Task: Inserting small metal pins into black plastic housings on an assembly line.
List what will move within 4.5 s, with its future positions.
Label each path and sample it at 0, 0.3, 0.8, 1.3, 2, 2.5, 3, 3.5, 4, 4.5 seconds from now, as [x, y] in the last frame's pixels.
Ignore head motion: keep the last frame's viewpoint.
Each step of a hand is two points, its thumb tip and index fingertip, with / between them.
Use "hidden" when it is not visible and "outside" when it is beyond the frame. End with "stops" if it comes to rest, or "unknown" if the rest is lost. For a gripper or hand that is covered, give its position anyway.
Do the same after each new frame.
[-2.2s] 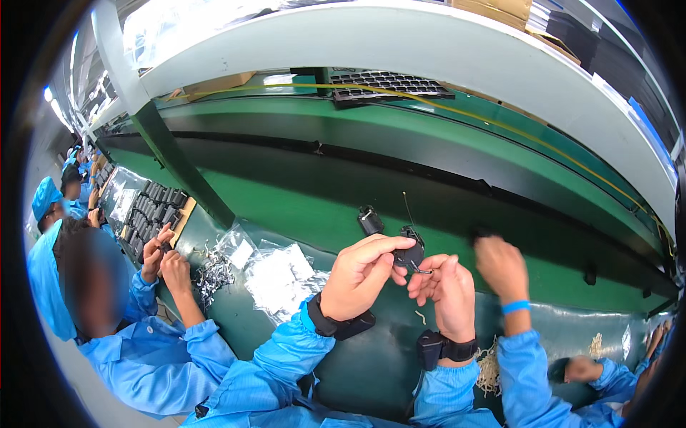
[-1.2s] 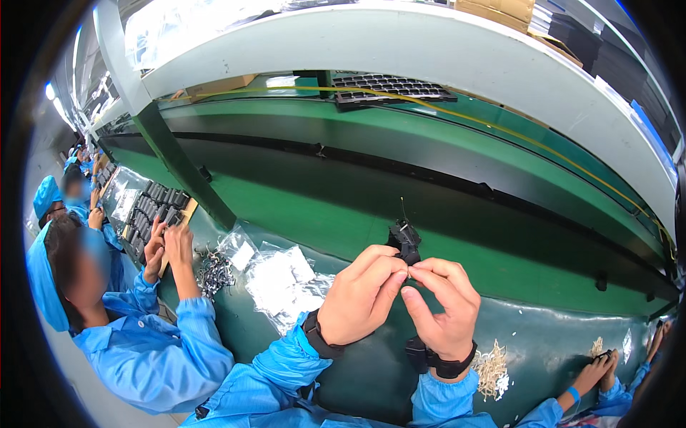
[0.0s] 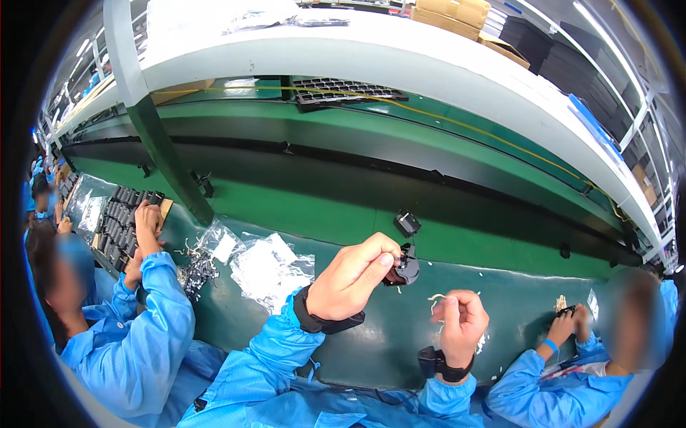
black plastic housing: [402, 267] [408, 279] [412, 277] [405, 254] [405, 255] [400, 247] [399, 245] [396, 248] [400, 255] [394, 245]
left hand: [386, 255]/[393, 262] [402, 292]/[406, 263] [389, 280]/[414, 254] [386, 271]/[413, 242] [392, 275]/[415, 242] [390, 274]/[411, 248] [391, 271]/[411, 246] [387, 272]/[409, 250] [389, 270]/[402, 243] [392, 263]/[394, 234]
right hand: [449, 299]/[448, 298] [456, 330]/[458, 324] [417, 292]/[424, 277] [410, 285]/[416, 272] [412, 286]/[417, 273] [407, 282]/[414, 269] [414, 278]/[423, 269] [409, 278]/[419, 269] [417, 269]/[417, 265] [414, 269]/[425, 261]

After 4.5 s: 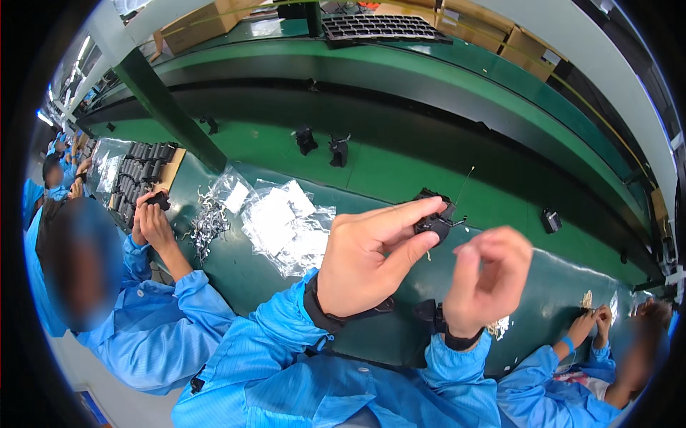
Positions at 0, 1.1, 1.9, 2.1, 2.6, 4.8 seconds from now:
black plastic housing: [433, 216] [422, 198] [424, 196] [439, 217] [439, 202] [425, 199]
left hand: [428, 240]/[435, 202] [432, 237]/[451, 197] [435, 236]/[455, 191] [438, 231]/[454, 189] [438, 216]/[449, 185] [412, 181]/[418, 170]
right hand: [454, 250]/[469, 243] [436, 243]/[443, 226] [438, 241]/[445, 224] [443, 239]/[451, 220] [449, 223]/[457, 209] [415, 214]/[431, 190]

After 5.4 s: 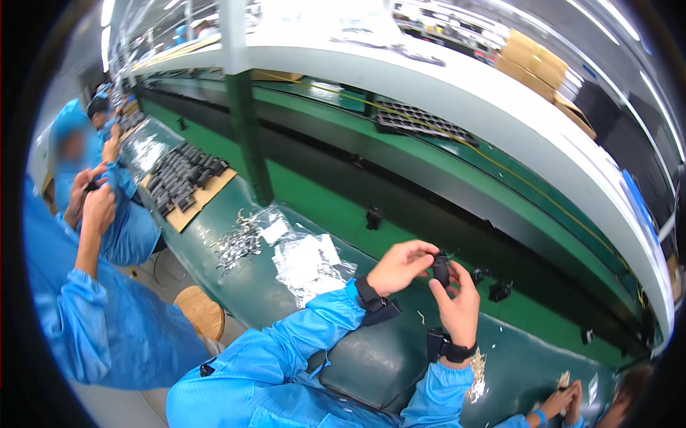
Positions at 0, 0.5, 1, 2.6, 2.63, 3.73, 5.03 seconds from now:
black plastic housing: [441, 270] [431, 279] [407, 290] [408, 304] [408, 303] [408, 302] [422, 244]
left hand: [431, 260]/[438, 252] [392, 289]/[397, 283] [396, 283]/[400, 278] [390, 297]/[395, 290] [389, 297]/[394, 291] [393, 300]/[397, 293] [402, 297]/[404, 287]
right hand: [434, 283]/[452, 265] [432, 285]/[445, 275] [412, 297]/[423, 287] [404, 312]/[413, 291] [404, 313]/[412, 291] [409, 318]/[416, 294] [416, 250]/[432, 239]

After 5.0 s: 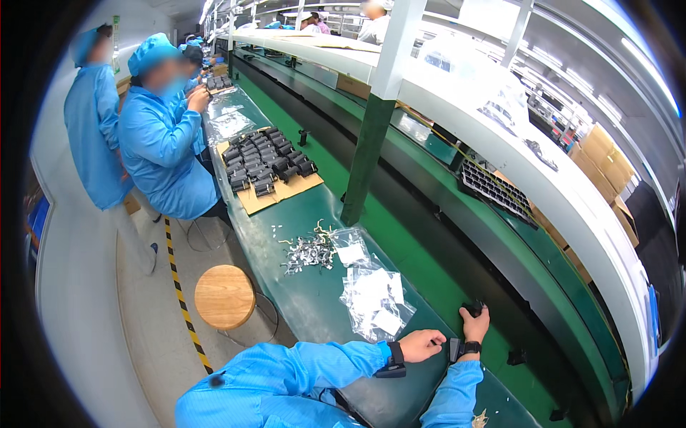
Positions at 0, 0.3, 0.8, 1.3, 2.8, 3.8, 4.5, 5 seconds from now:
black plastic housing: [473, 308] [479, 315] [569, 360] stops
black plastic housing: [369, 207] [369, 207] [369, 207] [369, 207] [426, 259] [541, 331] [540, 337] [545, 333]
left hand: [440, 349]/[443, 340] [439, 349]/[442, 341] [441, 349]/[444, 342] [434, 350]/[446, 344] [424, 265]/[423, 259] [481, 354]/[490, 334] [483, 359]/[483, 350] [486, 351]/[488, 347]
right hand: [462, 310]/[478, 305] [465, 319]/[485, 311] [513, 313]/[524, 309] [449, 312]/[451, 308] [447, 328]/[448, 324] [493, 351]/[499, 347] [485, 358]/[497, 350] [490, 355]/[503, 347]

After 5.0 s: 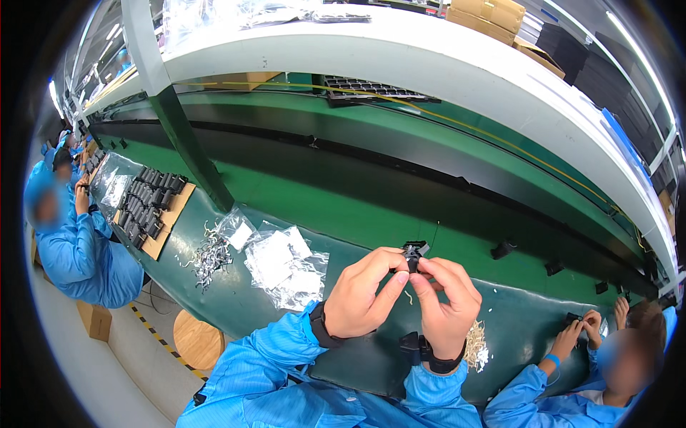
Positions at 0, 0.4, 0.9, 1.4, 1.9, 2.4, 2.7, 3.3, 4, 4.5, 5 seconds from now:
black plastic housing: [414, 256] [419, 265] [409, 261] [403, 260] [400, 265] [397, 259] [394, 254] [406, 250] [401, 257] [394, 254] [396, 252]
left hand: [402, 275]/[403, 269] [398, 278]/[399, 272] [388, 274]/[386, 255] [394, 276]/[400, 243] [396, 285]/[399, 253] [394, 275]/[397, 248] [391, 276]/[397, 254] [409, 284]/[414, 251] [396, 279]/[408, 254] [389, 275]/[401, 256] [391, 277]/[407, 260]
right hand: [414, 277]/[423, 262] [432, 277]/[438, 268] [464, 291]/[463, 284] [482, 325]/[484, 320] [409, 303]/[421, 289] [406, 292]/[415, 282] [406, 293]/[413, 283] [420, 287]/[427, 278] [413, 290]/[423, 282] [405, 289]/[413, 282] [407, 285]/[415, 280]

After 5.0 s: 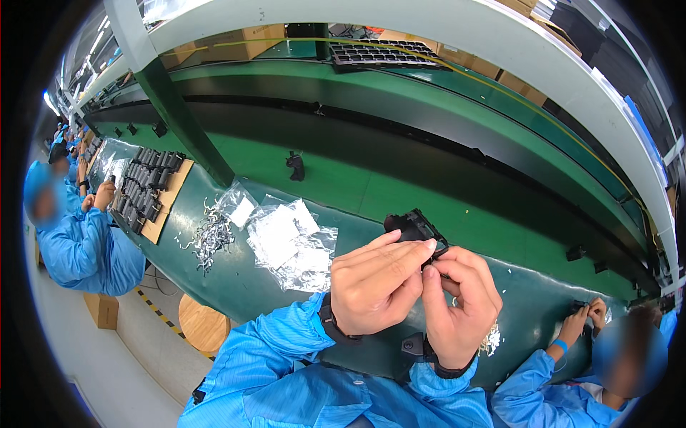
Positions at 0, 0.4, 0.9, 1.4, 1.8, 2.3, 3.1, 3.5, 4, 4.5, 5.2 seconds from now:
black plastic housing: [418, 233] [416, 235] [416, 233] [417, 233] [423, 233] [430, 246] [407, 226] [417, 238] [456, 211] [457, 205] [465, 207]
black plastic housing: [295, 166] [295, 166] [295, 166] [295, 166] [295, 166] [295, 166] [295, 166] [295, 166] [379, 205] [379, 214] [372, 229]
left hand: [410, 260]/[429, 242] [410, 260]/[428, 238] [413, 260]/[430, 239] [415, 261]/[430, 240] [426, 267]/[438, 244] [425, 276]/[430, 238] [413, 252]/[413, 221] [414, 228]/[415, 223] [398, 203]/[395, 192] [403, 201]/[398, 199] [411, 218]/[411, 208]
right hand: [427, 270]/[436, 264] [426, 274]/[437, 265] [427, 271]/[436, 262] [432, 268]/[440, 259] [442, 262]/[448, 257] [452, 263]/[455, 257] [426, 248]/[430, 234] [420, 252]/[441, 218] [442, 219]/[465, 209] [455, 213]/[472, 200] [423, 210]/[425, 200]

